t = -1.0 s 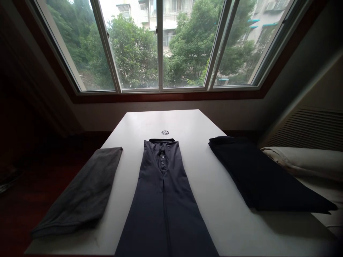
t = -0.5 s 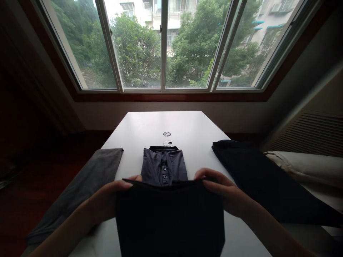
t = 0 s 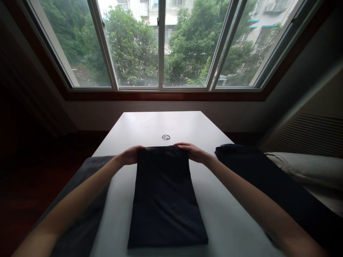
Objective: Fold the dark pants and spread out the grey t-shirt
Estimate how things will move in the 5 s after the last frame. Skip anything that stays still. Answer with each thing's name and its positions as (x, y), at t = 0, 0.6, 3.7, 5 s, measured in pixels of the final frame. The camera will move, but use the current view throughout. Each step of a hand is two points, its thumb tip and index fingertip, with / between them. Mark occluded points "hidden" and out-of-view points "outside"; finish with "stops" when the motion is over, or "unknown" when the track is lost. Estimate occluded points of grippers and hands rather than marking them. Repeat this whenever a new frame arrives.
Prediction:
navy buttoned garment: (166, 196) (166, 198) outside (279, 197)
right hand: (178, 148)/(175, 146) (175, 154)/(174, 152) unknown

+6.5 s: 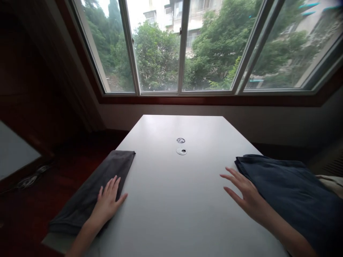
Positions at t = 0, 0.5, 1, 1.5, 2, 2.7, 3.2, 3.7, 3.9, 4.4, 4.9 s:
grey printed t-shirt: (95, 189) (98, 192) (105, 191) (156, 201) (161, 205) (180, 214) (186, 215) (180, 186) (180, 186) (180, 186) (181, 181)
left hand: (122, 191)/(120, 178) (117, 186)/(117, 183) (136, 186)/(138, 182) (188, 206)/(189, 205) (118, 218)/(135, 205) (134, 252)/(147, 241) (146, 187)/(143, 194) (161, 115)/(159, 109) (164, 152)/(166, 145) (175, 172)/(177, 169) (180, 161)/(179, 153)
right hand: (227, 188)/(220, 177) (222, 200)/(216, 189) (210, 202)/(205, 192) (205, 219)/(198, 202) (204, 242)/(188, 223) (236, 255)/(225, 237) (254, 211)/(241, 207) (220, 111)/(216, 114) (206, 154)/(206, 149) (187, 233)/(183, 215) unknown

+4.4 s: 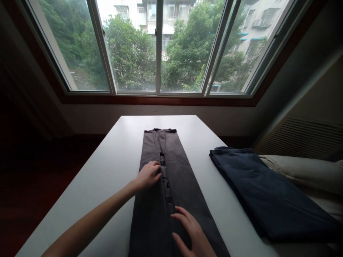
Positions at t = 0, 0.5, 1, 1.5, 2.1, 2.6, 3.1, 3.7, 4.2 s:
grey printed t-shirt: (167, 187) (167, 181) (166, 179) (159, 178) (154, 183) (156, 188) (154, 185) (154, 185) (159, 178)
left hand: (161, 174)/(162, 170) (164, 161)/(163, 154) (159, 161)/(158, 152) (123, 160)/(126, 151) (134, 228)/(154, 215) (137, 233)/(152, 223) outside (157, 194)/(163, 186) (159, 191)/(165, 182)

